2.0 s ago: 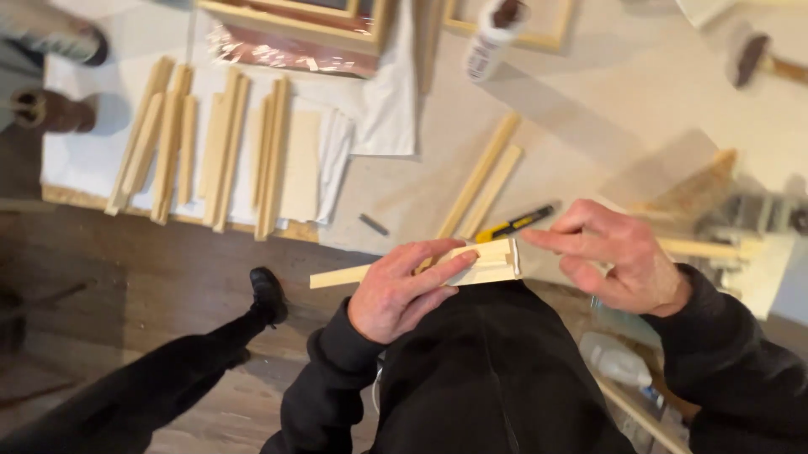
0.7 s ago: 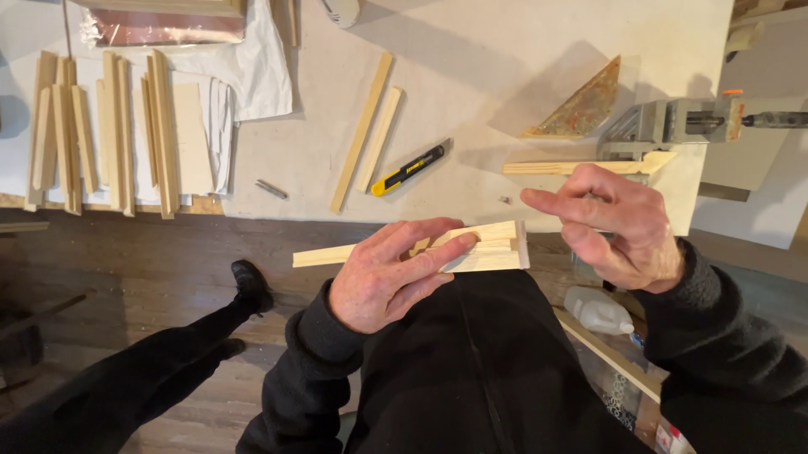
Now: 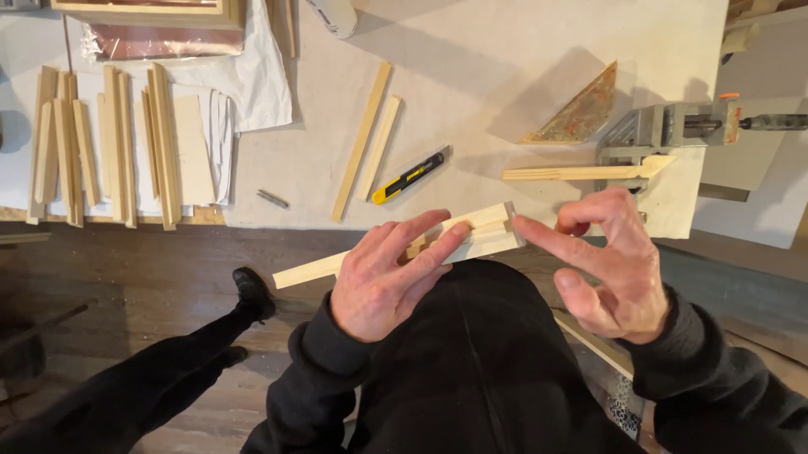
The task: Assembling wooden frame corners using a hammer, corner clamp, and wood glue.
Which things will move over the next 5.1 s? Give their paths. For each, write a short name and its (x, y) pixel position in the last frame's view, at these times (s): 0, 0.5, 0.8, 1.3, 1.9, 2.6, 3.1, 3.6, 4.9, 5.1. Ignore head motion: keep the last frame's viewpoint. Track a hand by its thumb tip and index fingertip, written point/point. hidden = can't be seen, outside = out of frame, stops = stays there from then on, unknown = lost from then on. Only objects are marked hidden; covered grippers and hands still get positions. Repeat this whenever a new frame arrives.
long wooden frame strip: (394, 247) (395, 248) (403, 246) (409, 257) (414, 239) (595, 234) (676, 212) (696, 90) (664, 63) (654, 68)
short wooden frame strip: (460, 251) (461, 247) (461, 244) (440, 261) (459, 244) (620, 283) (718, 261) (590, 189) (568, 182) (568, 182)
left hand: (441, 271)/(466, 226) (445, 266)/(466, 219) (447, 268)/(465, 219) (444, 274)/(456, 238) (457, 258)/(485, 226) (642, 301)/(670, 295) (739, 262)/(786, 249) (605, 188)/(625, 166) (562, 120)/(564, 93) (557, 119)/(563, 96)
right hand: (556, 268)/(528, 226) (538, 295)/(509, 239) (587, 260)/(563, 217) (478, 256)/(479, 240) (524, 294)/(525, 286) (674, 227)/(639, 211) (690, 210)/(643, 176) (700, 84)/(715, 48) (685, 7)/(699, 12) (661, 50)/(673, 42)

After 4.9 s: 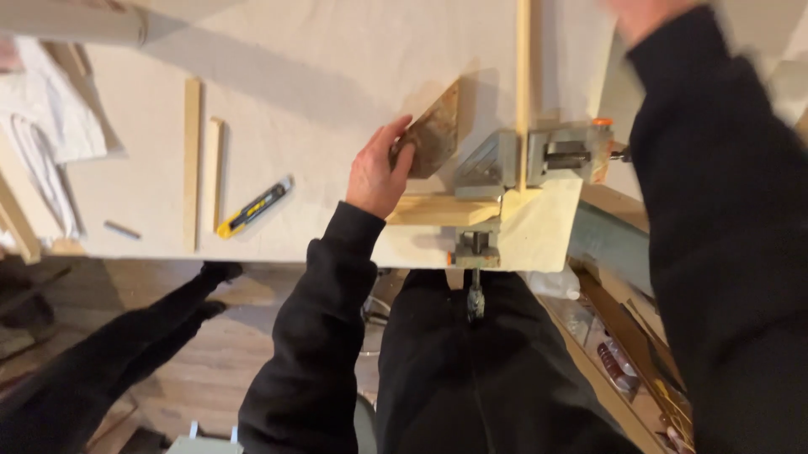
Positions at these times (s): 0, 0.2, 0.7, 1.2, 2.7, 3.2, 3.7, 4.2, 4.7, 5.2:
long wooden frame strip: (523, 82) (513, 87) (518, 87) (521, 84) (526, 109) (528, 111) (532, 120) stops
short wooden frame strip: (436, 216) (436, 216) (436, 216) (436, 216) (443, 219) (463, 217) (465, 215) (470, 213) (468, 221) (467, 220)
paint-stained triangular plate: (432, 134) (430, 141) (481, 152) (492, 160) (478, 180) (479, 178) (489, 160) (492, 157) (494, 165) (495, 164)
black clamp screw handle: (476, 303) (476, 303) (476, 303) (476, 303) (476, 303) (476, 303) (476, 303) (471, 315) stops
left hand: (411, 156)/(410, 125) (410, 152)/(415, 124) (459, 163)/(469, 131) (470, 165)/(477, 133) (396, 229)/(407, 209) (435, 239)/(462, 225) (462, 237)/(480, 221) (471, 232)/(483, 221) stops
right hand: (536, 12)/(560, 13) (517, 67)/(534, 52) (524, 79)/(538, 57) (528, 82)/(536, 51) (491, 198)/(478, 156) (489, 196)/(480, 155) (529, 254)/(536, 243) (472, 323)/(474, 308) (480, 325)/(467, 313) (480, 319)/(460, 317)

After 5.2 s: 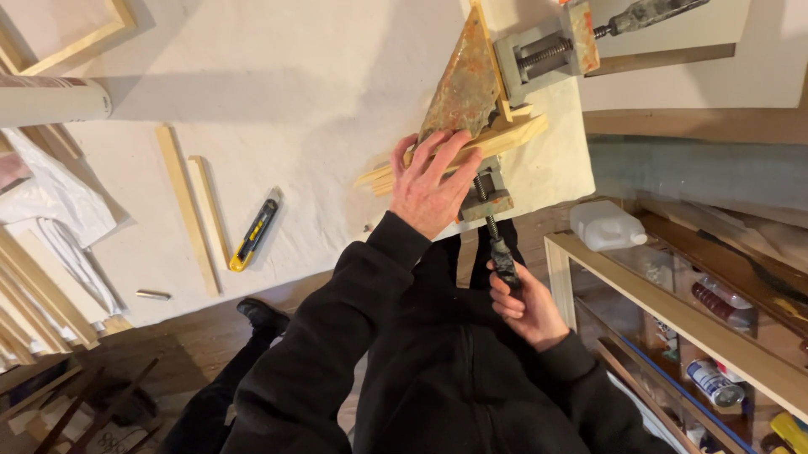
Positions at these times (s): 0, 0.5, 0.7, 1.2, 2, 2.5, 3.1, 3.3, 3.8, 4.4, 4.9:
long wooden frame strip: (480, 15) (480, 15) (480, 15) outside (459, 10) stops
paint-stained triangular plate: (465, 86) (462, 84) (465, 83) (458, 71) (446, 84) (452, 86) (452, 85) (456, 85) (456, 84) (451, 85) (446, 78)
black clamp screw handle: (656, 10) (656, 10) (656, 10) hidden hidden (626, 15) (627, 7) (634, 13) (635, 13) (627, 14) (609, 19)
left hand: (467, 168)/(475, 149) (468, 170)/(476, 151) (471, 166)/(476, 146) (494, 159)/(492, 101) (493, 150)/(493, 104) (498, 152)/(495, 105) (498, 154)/(497, 106) (500, 154)/(498, 106) (499, 159)/(497, 111) (497, 156)/(496, 111) (501, 147)/(496, 103)
right hand: (515, 260)/(493, 264) (522, 254)/(494, 261) (521, 248)/(512, 267) outside (487, 0)/outside (633, 7)/(623, 11) (636, 9)/outside outside/(637, 33) (635, 32)/(628, 4) (611, 31)/(612, 25) (605, 36)/(624, 30)

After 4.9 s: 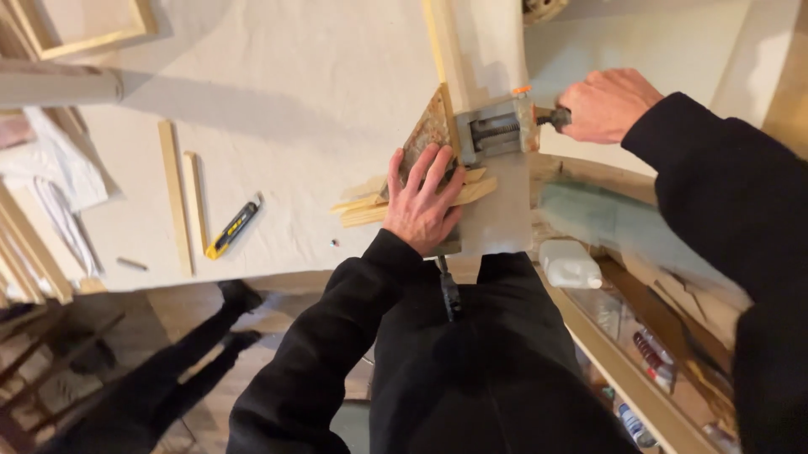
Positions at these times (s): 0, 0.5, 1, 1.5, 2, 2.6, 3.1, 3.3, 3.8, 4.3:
short wooden frame strip: (420, 204) (451, 207) (449, 206) (422, 214) (411, 217) (406, 221) stops
paint-stained triangular plate: (429, 132) (454, 133) (440, 135) (434, 168) stops
black clamp screw handle: (578, 116) (606, 128) hidden hidden hidden hidden hidden hidden hidden hidden
left hand: (461, 206)/(461, 169) (461, 208)/(470, 174) (450, 207)/(464, 175) (353, 216)/(367, 202) (360, 218)/(373, 207) (366, 216)/(378, 206) stops
right hand: (573, 129)/(591, 127) (465, 298)/(441, 301) (421, 258)/(476, 232) (415, 247)/(465, 212) (422, 245)/(450, 218) (423, 246)/(444, 220) (426, 249)/(446, 223) (428, 245)/(453, 220) (468, 201)/(480, 200) (466, 206)/(476, 204)

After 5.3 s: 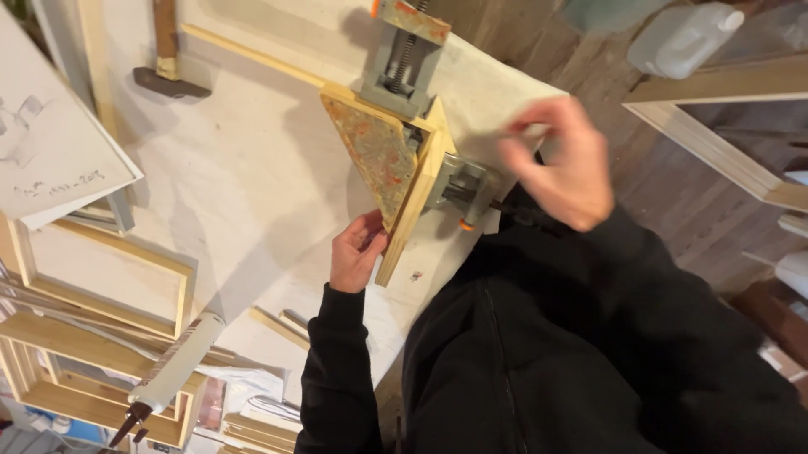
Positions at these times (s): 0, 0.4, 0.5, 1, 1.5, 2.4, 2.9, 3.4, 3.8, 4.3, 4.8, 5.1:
right hand: (513, 143)/(526, 121) (426, 158)/(446, 113) (426, 159)/(446, 114) (420, 145)/(441, 95) (445, 182)/(461, 163) (401, 243)/(407, 223) (404, 238)/(409, 219) (531, 236)/(535, 205) (537, 212)/(521, 210) (531, 208)/(519, 225) (517, 226)/(525, 215) (526, 225)/(526, 216)

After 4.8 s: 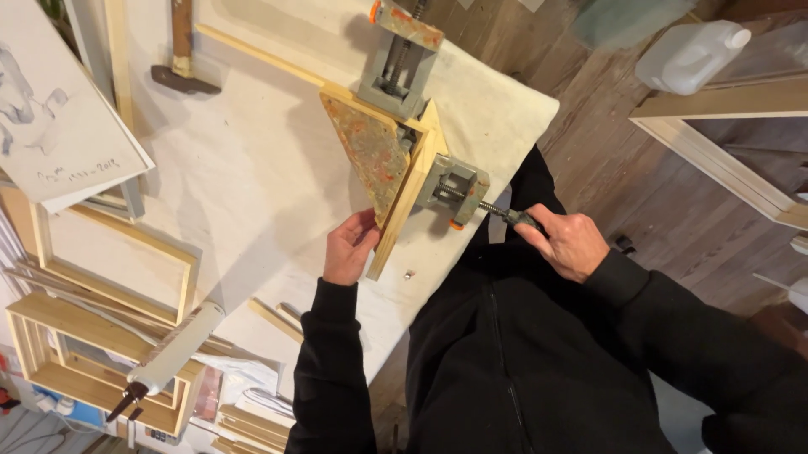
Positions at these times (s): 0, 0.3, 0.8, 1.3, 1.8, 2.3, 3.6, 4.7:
short wooden frame strip: (404, 206) (412, 198) (413, 233) stops
black clamp screw handle: (530, 224) (538, 227) (529, 282) stops
small metal frame nails: (409, 274) (409, 274) (409, 274) (420, 282) (465, 317) (464, 329) (487, 338) (429, 270)
left hand: (377, 228)/(379, 208) (382, 223)/(378, 204) (430, 301)/(412, 299) (423, 294)/(416, 288) (466, 337)/(443, 314) (465, 353)/(441, 326) (481, 360)/(471, 329) (430, 276)/(427, 273)
right hand: (521, 229)/(530, 219) (531, 227)/(531, 220) (527, 202)/(504, 183) (489, 298)/(474, 292) (467, 343)/(449, 348) (469, 354)/(448, 361) (491, 360)/(467, 363) (505, 229)/(495, 229)

